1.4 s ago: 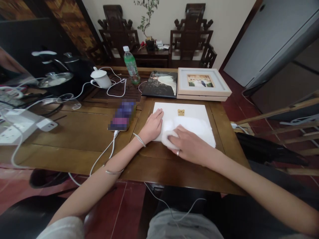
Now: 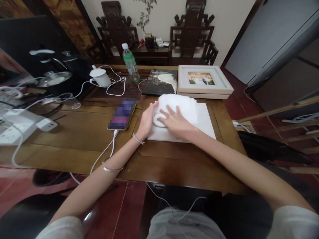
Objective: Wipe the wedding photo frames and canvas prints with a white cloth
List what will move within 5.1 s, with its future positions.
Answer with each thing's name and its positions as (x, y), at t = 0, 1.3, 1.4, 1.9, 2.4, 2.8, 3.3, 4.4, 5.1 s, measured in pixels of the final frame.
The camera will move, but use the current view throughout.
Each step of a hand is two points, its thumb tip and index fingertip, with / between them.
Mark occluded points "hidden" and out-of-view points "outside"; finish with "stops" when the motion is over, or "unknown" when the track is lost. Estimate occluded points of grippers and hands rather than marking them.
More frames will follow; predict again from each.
white fluffy cloth: (177, 110) (205, 106) (209, 116) (207, 116) (213, 134) (208, 117) (207, 114) (206, 109) (209, 117)
left hand: (152, 103)/(160, 102) (163, 121)/(165, 111) stops
right hand: (170, 123)/(158, 120) (207, 119)/(193, 115) (213, 134)/(196, 129) (211, 131)/(194, 128) (219, 153)/(203, 154) (206, 132)/(196, 129) (197, 125)/(193, 124) (195, 113)/(195, 116) (199, 125)/(196, 127)

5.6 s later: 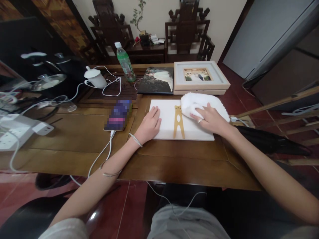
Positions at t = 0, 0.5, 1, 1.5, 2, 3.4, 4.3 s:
white fluffy cloth: (203, 108) (211, 129) (190, 106) (188, 131) (184, 114) (182, 130) (190, 101)
left hand: (160, 119)/(161, 110) (160, 119)/(162, 110) (160, 119)/(161, 110) (160, 119)/(161, 110) (157, 118)/(161, 110) (158, 111)/(160, 105) (160, 119)/(163, 112)
right hand: (192, 116)/(191, 117) (203, 143)/(201, 146) (176, 111)/(173, 112) (181, 147)/(170, 145) (175, 128)/(168, 125) (179, 145)/(172, 147) (180, 93)/(180, 98)

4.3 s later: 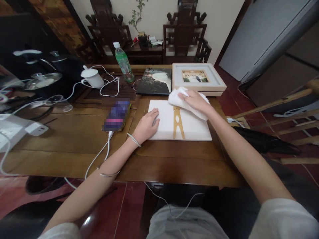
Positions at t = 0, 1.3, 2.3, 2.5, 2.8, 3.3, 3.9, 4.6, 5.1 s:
white fluffy cloth: (188, 102) (209, 130) (187, 135) (186, 122) (184, 103) (187, 135) (171, 115) (175, 102) (185, 100)
left hand: (159, 119)/(162, 113) (159, 120)/(161, 113) (158, 120)/(161, 113) (159, 120)/(161, 113) (159, 119)/(162, 112) (157, 118)/(161, 113) (146, 105)/(152, 102) (159, 118)/(163, 113) (158, 119)/(161, 113)
right hand: (178, 94)/(179, 99) (203, 138)/(211, 147) (181, 154)/(170, 153) (178, 133)/(174, 135) (171, 107)/(171, 110) (179, 152)/(171, 151) (165, 132)/(158, 130) (166, 107)/(163, 108) (183, 100)/(179, 99)

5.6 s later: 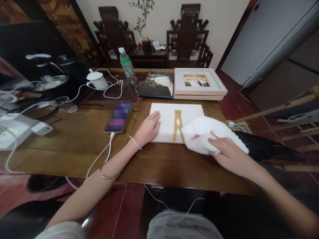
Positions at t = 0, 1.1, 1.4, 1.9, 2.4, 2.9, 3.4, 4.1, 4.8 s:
white fluffy cloth: (211, 135) (207, 134) (195, 114) (184, 136) (200, 110) (208, 127) (203, 111) (192, 110) (184, 117)
right hand: (211, 149)/(213, 152) (210, 144)/(211, 148) (185, 123)/(178, 122) (179, 156)/(167, 156) (195, 122)/(189, 122) (211, 142)/(206, 144) (202, 121)/(202, 122) (184, 116)/(178, 116) (179, 127)/(171, 127)

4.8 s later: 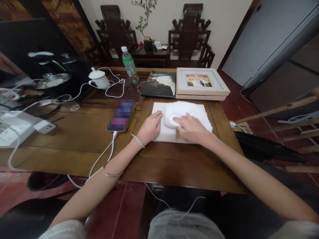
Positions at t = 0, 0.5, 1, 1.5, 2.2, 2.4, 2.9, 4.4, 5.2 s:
white fluffy cloth: (187, 117) (174, 129) (184, 105) (197, 106) (197, 117) (191, 115) (191, 122) (212, 140) (215, 141)
left hand: (160, 120)/(166, 115) (157, 110)/(162, 108) (163, 121)/(166, 115) stops
right hand: (181, 127)/(174, 127) (177, 143)/(171, 149) (176, 108)/(173, 110) (191, 110)/(187, 111) (194, 124)/(195, 126) (184, 125)/(176, 125) (190, 132)/(183, 135) (224, 158)/(211, 160) (218, 160)/(205, 162)

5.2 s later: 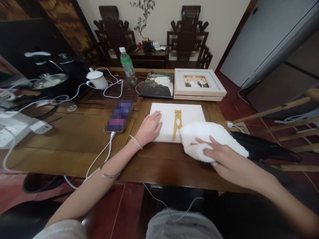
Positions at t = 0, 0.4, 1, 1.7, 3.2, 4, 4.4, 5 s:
white fluffy cloth: (211, 141) (202, 113) (190, 137) (213, 123) (244, 113) (223, 134) stops
white wedding portrait print with gold stand: (178, 123) (178, 123) (178, 123) (179, 121) (172, 124) (159, 92) (162, 83) (167, 75)
left hand: (161, 123)/(164, 116) (161, 123)/(164, 116) (161, 123)/(164, 116) (153, 110)/(149, 109) (151, 138)/(154, 133) (171, 112)/(164, 101) (158, 95)/(160, 92) (155, 83)/(155, 81)
right hand: (214, 160)/(202, 162) (202, 122)/(204, 123) (194, 154)/(181, 156) (197, 133)/(200, 134) (231, 129)/(241, 141) (188, 105)/(172, 98) (190, 97)/(174, 86) (198, 93)/(181, 79)

